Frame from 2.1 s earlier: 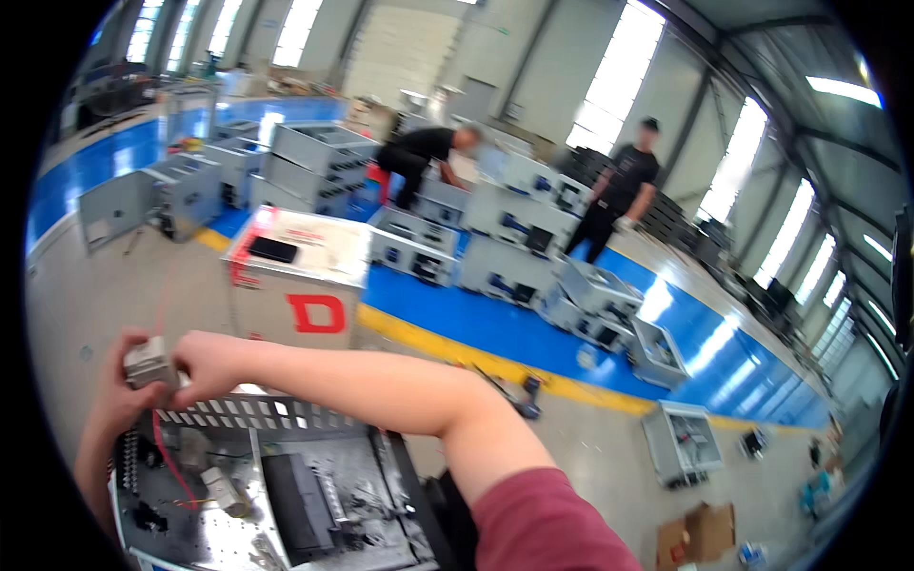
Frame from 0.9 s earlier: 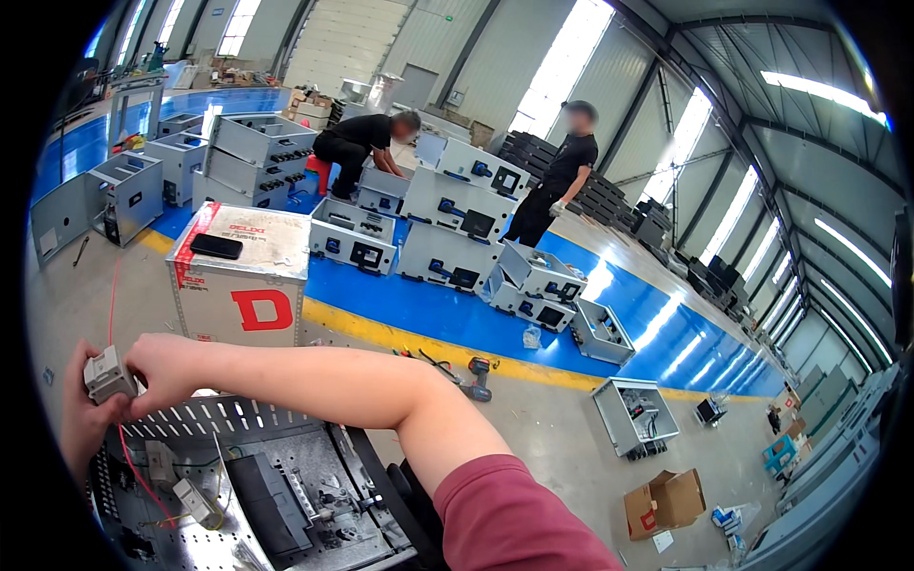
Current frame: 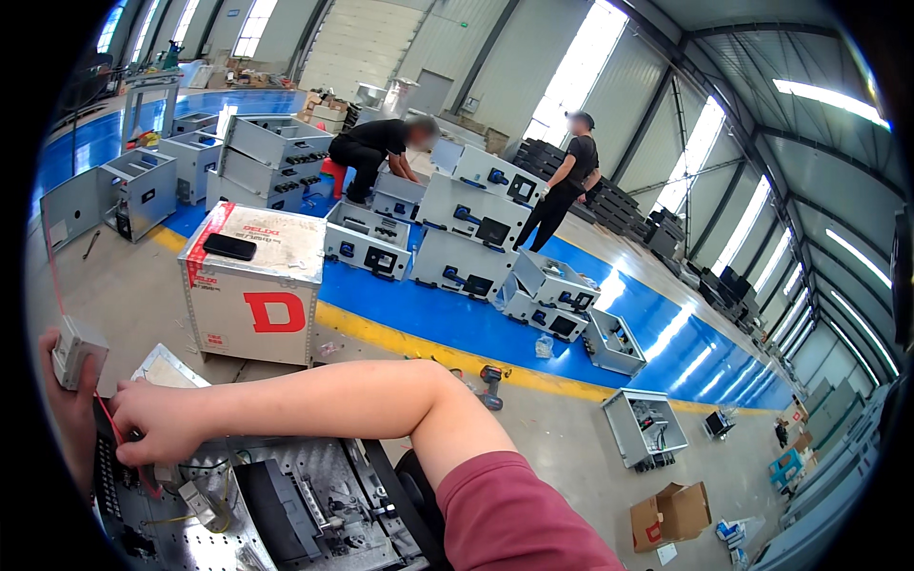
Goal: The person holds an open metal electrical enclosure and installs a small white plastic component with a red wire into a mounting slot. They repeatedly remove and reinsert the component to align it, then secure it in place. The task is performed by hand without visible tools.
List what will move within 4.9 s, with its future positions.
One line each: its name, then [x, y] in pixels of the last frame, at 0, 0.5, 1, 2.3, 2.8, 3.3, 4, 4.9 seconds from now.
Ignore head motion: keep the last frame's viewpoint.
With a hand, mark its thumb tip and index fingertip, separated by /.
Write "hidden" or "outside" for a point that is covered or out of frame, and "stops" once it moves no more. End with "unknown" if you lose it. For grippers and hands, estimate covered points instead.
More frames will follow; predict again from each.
white plastic component with red wire: [77, 354] [70, 352] hidden [126, 382] [134, 378] [135, 378] [151, 380] [127, 393]
red wire with looped end: [100, 403] [96, 390] hidden hidden [59, 365] [65, 376] [82, 353] [154, 387]
right hand: [130, 464]/[138, 460] [115, 414]/[138, 439] [132, 401]/[141, 403] [144, 391]/[143, 370] [151, 388]/[156, 372] [158, 390]/[167, 374] [177, 390]/[176, 377] [151, 397]/[153, 374]

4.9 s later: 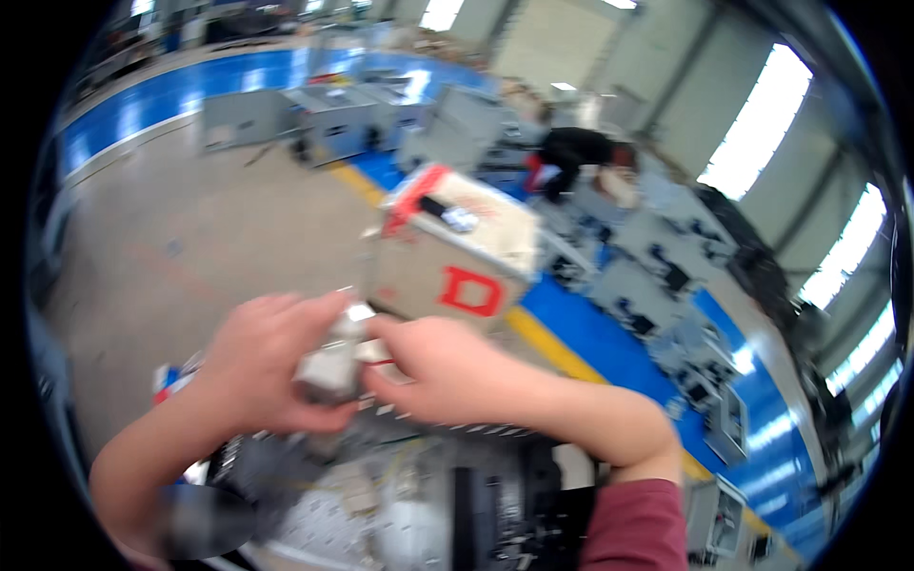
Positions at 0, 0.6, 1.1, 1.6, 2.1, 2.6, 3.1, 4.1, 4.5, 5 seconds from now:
white plastic component with red wire: [334, 361] hidden hidden [249, 290] [299, 298] [316, 305] [296, 306] [354, 344] [373, 350] [400, 351]
red wire with looped end: [374, 363] hidden hidden hidden [334, 311] [346, 315] [343, 338] [233, 313] [243, 302] [241, 297]
right hand: [366, 371]/[367, 342] [325, 343]/[340, 324] unknown

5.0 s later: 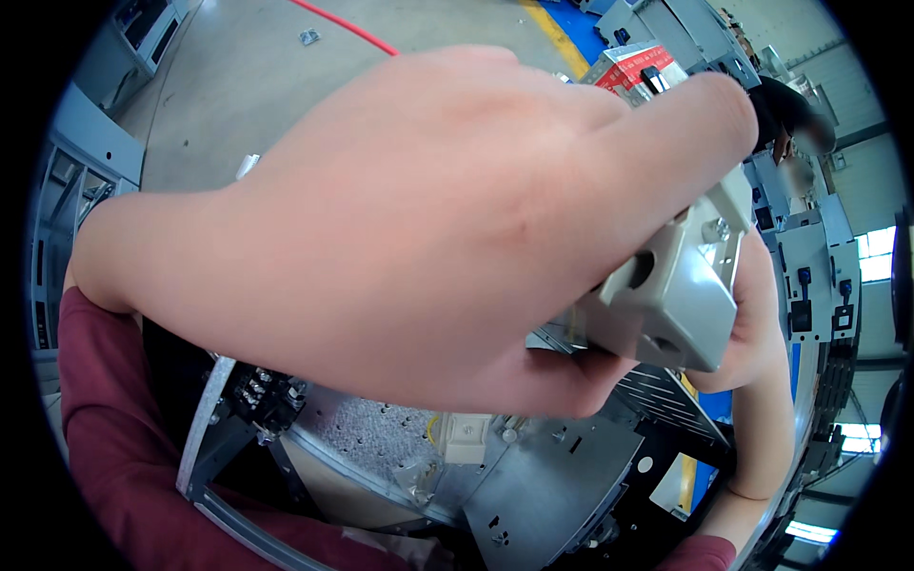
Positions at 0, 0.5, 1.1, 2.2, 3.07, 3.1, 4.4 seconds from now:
white plastic component with red wire: [677, 278] [672, 271] [688, 295] [683, 282] [691, 279] stops
red wire with looped end: [383, 46] [370, 38] [379, 40] [372, 41] [369, 38] stops
left hand: [568, 300]/[689, 168] [564, 294]/[668, 181] [574, 295]/[671, 193] [567, 285]/[657, 193] [568, 282]/[651, 197] [568, 282]/[651, 197] [573, 276]/[651, 201]
right hand: [666, 304]/[634, 282] [640, 290]/[627, 273] [601, 306]/[601, 280] [607, 312]/[603, 298] [616, 289]/[597, 279] [620, 290]/[600, 280] unknown

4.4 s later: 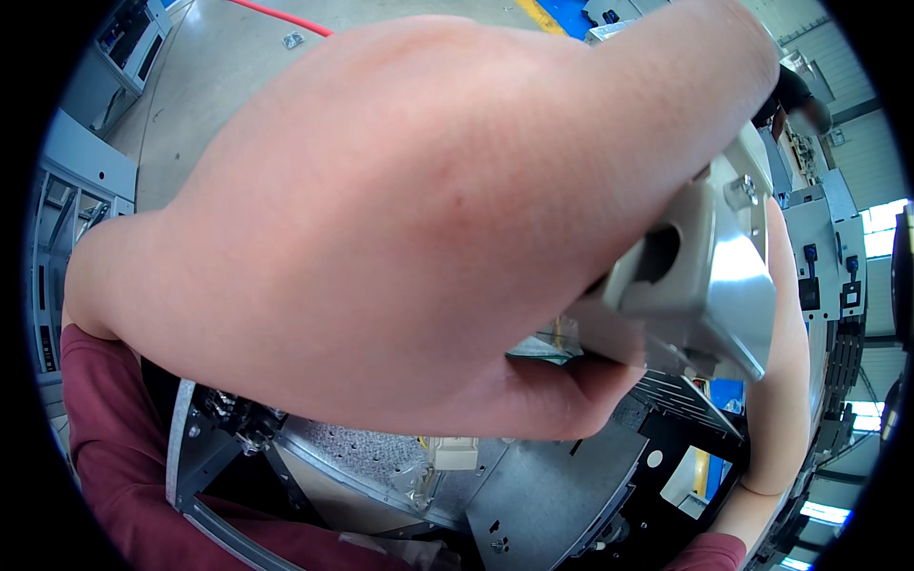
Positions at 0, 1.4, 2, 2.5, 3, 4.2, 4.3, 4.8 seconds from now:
white plastic component with red wire: [700, 257] [686, 259] [681, 258] [681, 257] [679, 257] [609, 243] [487, 197] [447, 189]
left hand: [564, 266]/[646, 178] [566, 260]/[641, 181] [566, 253]/[639, 180] [569, 247]/[640, 178] [569, 241]/[636, 176] [457, 319]/[579, 170] [413, 366]/[493, 183] [417, 356]/[494, 161]

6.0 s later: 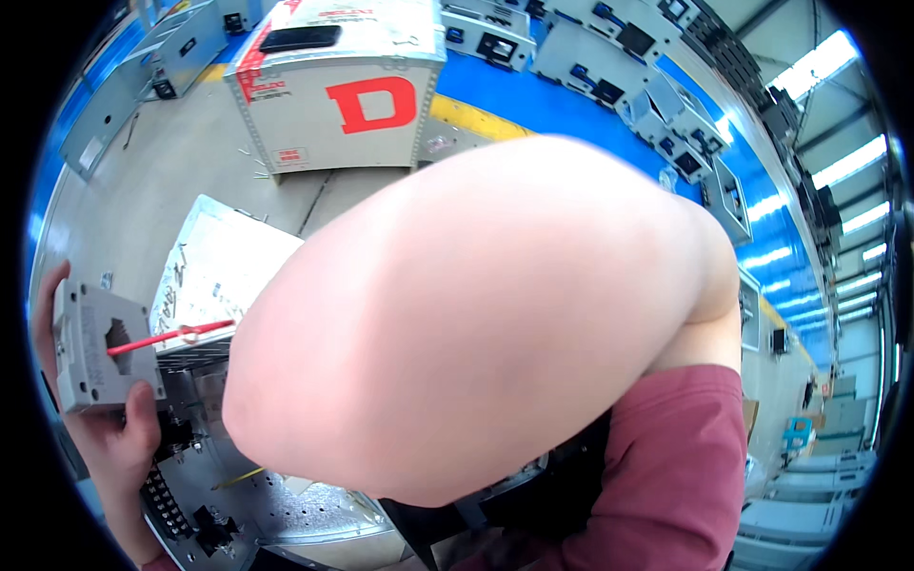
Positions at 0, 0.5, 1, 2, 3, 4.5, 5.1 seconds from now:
white plastic component with red wire: [106, 345] [101, 339] [98, 349] [103, 348] [113, 353] [100, 355] [121, 323]
red wire with looped end: [150, 341] [157, 338] [155, 349] [169, 341] [172, 281] [131, 335] [150, 332]
left hand: [136, 383]/[66, 297] [148, 389]/[63, 255] [158, 407]/[60, 263] [165, 410]/[67, 268] [176, 422]/[94, 303] [144, 385]/[74, 312] [174, 384]/[77, 250]
right hand: [341, 343]/[337, 324] [403, 403]/[395, 386] [433, 423]/[422, 410] [420, 398]/[393, 404] [378, 429]/[347, 412] [326, 384]/[302, 361] [360, 388]/[323, 364]

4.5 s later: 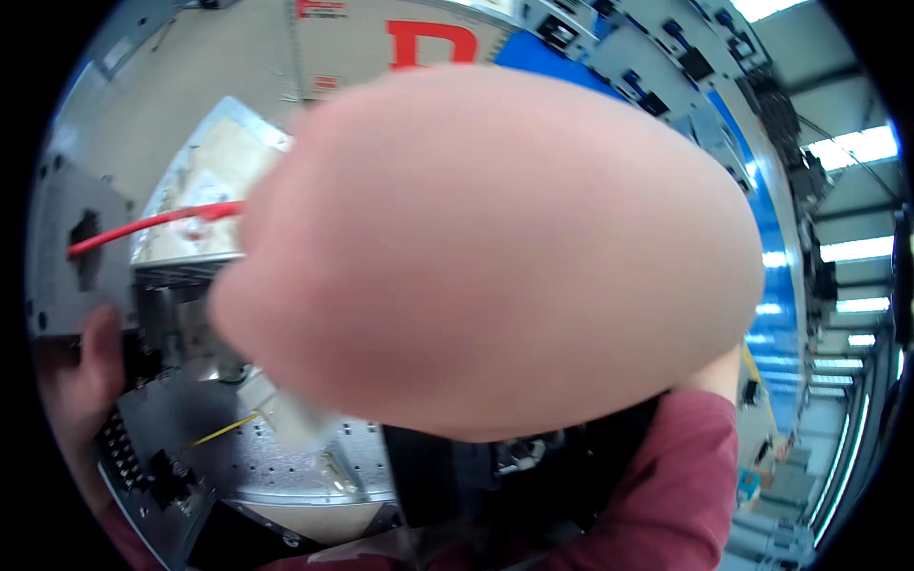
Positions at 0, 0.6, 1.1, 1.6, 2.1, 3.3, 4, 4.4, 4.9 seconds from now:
white plastic component with red wire: [80, 250] [111, 208] [118, 202] [119, 203] [112, 211] [84, 235] [75, 242] [138, 187] [141, 146]
red wire with looped end: [121, 231] [146, 220] [156, 216] [156, 212] [150, 213] [161, 230] [153, 233] [66, 225] [108, 155]
left hand: [123, 294]/[63, 193] [162, 300]/[85, 102] [187, 291]/[109, 62] [190, 289]/[113, 48] unknown
right hand: [357, 335]/[338, 301] [408, 349]/[371, 310] [412, 359]/[376, 313] [417, 358]/[377, 315] [415, 359]/[375, 317] [364, 505]/[376, 434] [339, 468]/[282, 426] [334, 462]/[285, 391] [347, 421]/[298, 344]

